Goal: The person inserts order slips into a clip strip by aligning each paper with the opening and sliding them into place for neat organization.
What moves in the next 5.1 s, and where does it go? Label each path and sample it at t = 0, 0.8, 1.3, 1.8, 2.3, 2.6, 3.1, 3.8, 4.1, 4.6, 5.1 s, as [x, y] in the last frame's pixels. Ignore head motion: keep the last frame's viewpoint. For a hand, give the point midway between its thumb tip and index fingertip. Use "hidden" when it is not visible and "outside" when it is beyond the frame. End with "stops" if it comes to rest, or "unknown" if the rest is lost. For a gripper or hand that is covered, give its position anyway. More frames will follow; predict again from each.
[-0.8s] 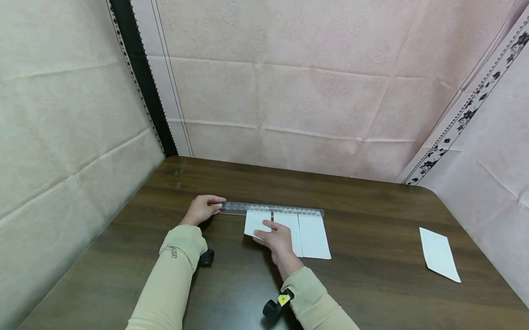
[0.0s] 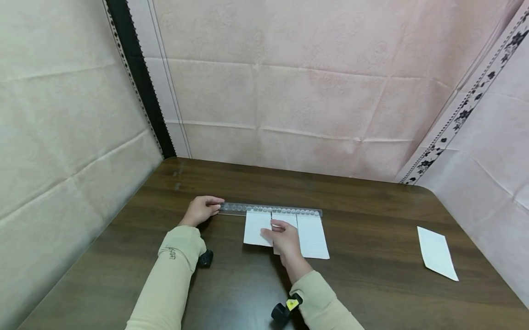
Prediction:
white paper order slip: [436, 253] [436, 253] [436, 253] [436, 253] [436, 253] [437, 252] [439, 254] [426, 246] [416, 240] [388, 230] [351, 223]
right hand: [264, 226] [322, 220] [361, 223] [392, 228] [420, 238] [437, 246] [437, 254] [427, 257] [415, 251] [386, 239] [352, 229]

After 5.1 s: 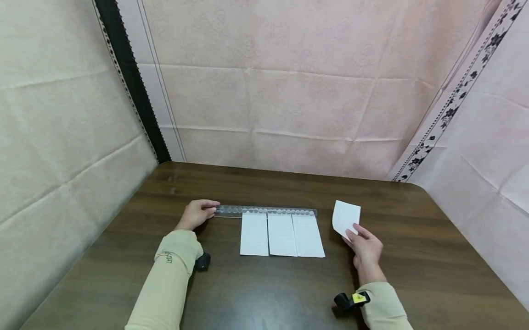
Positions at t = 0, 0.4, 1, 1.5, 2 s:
white paper order slip: [345, 221] [311, 218] [262, 223] [230, 232] [221, 232]
right hand: [347, 227] [313, 225] [265, 229] [233, 237] [225, 238]

